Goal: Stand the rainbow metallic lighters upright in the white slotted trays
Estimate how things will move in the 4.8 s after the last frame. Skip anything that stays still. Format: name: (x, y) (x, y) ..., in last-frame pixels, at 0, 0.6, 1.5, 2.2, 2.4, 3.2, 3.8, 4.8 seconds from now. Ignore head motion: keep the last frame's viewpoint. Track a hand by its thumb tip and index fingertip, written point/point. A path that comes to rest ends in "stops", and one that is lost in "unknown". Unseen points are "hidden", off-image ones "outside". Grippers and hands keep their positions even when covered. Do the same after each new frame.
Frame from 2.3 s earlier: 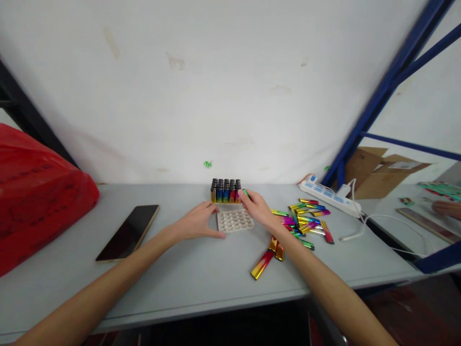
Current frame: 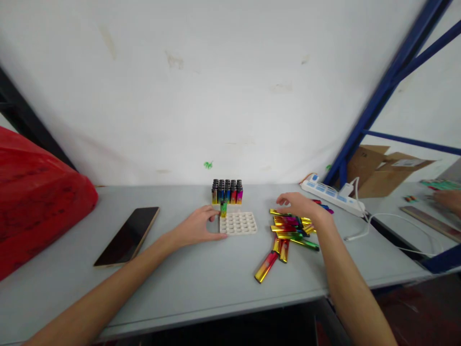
green and gold lighter: hidden (259, 193) (249, 204) (250, 202) (242, 209) (225, 213) (220, 210) (220, 210)
left hand: (226, 237)/(222, 219) (210, 203)/(197, 218) (215, 206)/(202, 223) (224, 237)/(223, 216) (224, 238)/(223, 217) (228, 237)/(229, 219) (220, 232)/(218, 218) (221, 232)/(219, 218)
right hand: (278, 210)/(277, 206) (259, 195)/(259, 188) (247, 192)/(242, 201) (247, 191)/(249, 208) (240, 198)/(238, 206) (226, 215)/(229, 213) (303, 202)/(293, 196) (255, 191)/(251, 194)

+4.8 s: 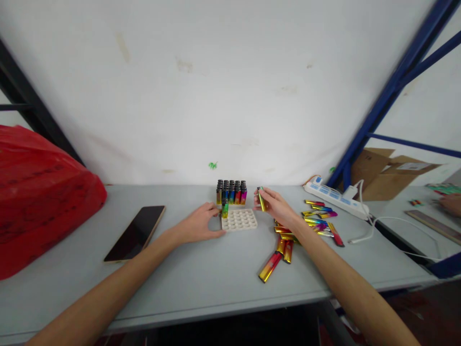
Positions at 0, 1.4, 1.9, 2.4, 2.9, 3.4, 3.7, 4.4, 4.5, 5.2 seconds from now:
white slotted tray: (239, 220) (241, 224) (241, 221) (237, 220) (230, 221) (237, 217) (242, 220) (242, 221) (242, 221) (239, 225)
green and gold lighter: (261, 200) (233, 215) (228, 215) stops
red and gold lighter: (270, 266) (270, 266) (270, 266) (261, 262) (250, 245) (249, 211) (251, 205) (250, 205) (247, 206) (234, 217)
left hand: (225, 232)/(223, 217) (231, 235)/(232, 217) (229, 234)/(228, 219) (221, 231)/(222, 217) (216, 229)/(215, 218) (230, 231)/(220, 217) (237, 234)/(227, 219) stops
right hand: (259, 192)/(256, 195) (232, 215)/(237, 219) (245, 238)/(248, 235) (259, 266)/(257, 258) (248, 256)/(248, 249) (243, 208)/(246, 214) (245, 201)/(243, 210) (242, 204)/(246, 214) (240, 207)/(243, 215) (231, 220)/(237, 219)

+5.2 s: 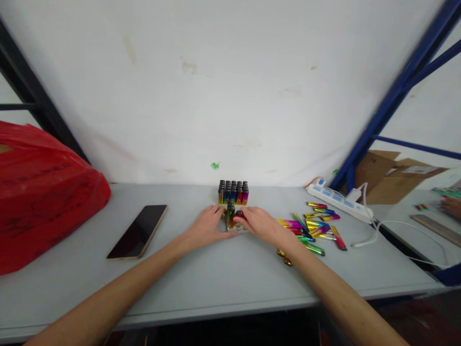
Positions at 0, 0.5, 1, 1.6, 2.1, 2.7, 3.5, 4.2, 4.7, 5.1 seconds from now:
blue and gold lighter: hidden hidden (291, 205) (256, 192) (256, 202) (259, 207) (237, 219) (224, 221) stops
left hand: (237, 233)/(229, 217) (236, 233)/(227, 218) (235, 234)/(227, 217) (231, 235)/(228, 217) (236, 232)/(228, 216) (233, 232)/(231, 216) (232, 233)/(231, 216) (231, 232)/(231, 215) (237, 231)/(228, 217) (228, 232)/(226, 218)
right hand: (232, 220)/(238, 219) (267, 205)/(271, 207) (290, 207)/(288, 202) (262, 195)/(266, 191) (247, 203)/(250, 208) (249, 203)/(257, 215) (236, 219)/(241, 223) (239, 214)/(248, 217) (286, 221)/(286, 218) (281, 218)/(280, 219)

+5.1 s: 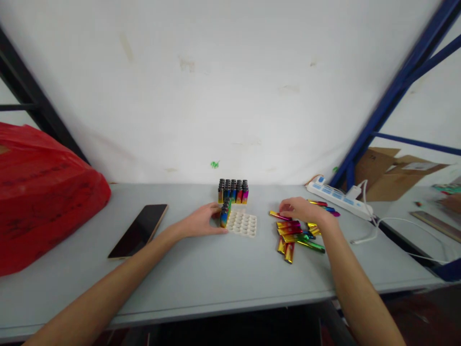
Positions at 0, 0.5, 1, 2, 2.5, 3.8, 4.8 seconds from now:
magenta and gold lighter: (280, 216) (272, 200) (260, 209) (248, 209) (241, 208) (235, 203) (235, 203)
pile of rainbow metallic lighters: (305, 231) (305, 231) (305, 231) (305, 231) (305, 231) (301, 230) (288, 228)
right hand: (282, 216)/(281, 217) (272, 202)/(271, 200) (256, 193)/(257, 209) unknown

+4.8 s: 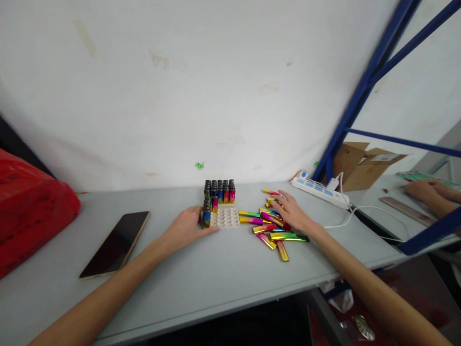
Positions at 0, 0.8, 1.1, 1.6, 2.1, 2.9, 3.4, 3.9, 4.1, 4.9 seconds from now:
red and gold lighter: (271, 192) (271, 192) (271, 192) (265, 189) (260, 188) (255, 185) (242, 200) (239, 202) (237, 203) (221, 208)
pile of rainbow metallic lighters: (274, 224) (264, 216) stops
right hand: (274, 204)/(269, 197) (253, 231)/(253, 214) (262, 203)/(260, 193) (267, 184)/(265, 185) (261, 189)/(263, 189) (254, 176)/(253, 181) (236, 187)/(243, 207) (235, 190)/(238, 208) (235, 190)/(230, 203) (219, 211)/(225, 209)

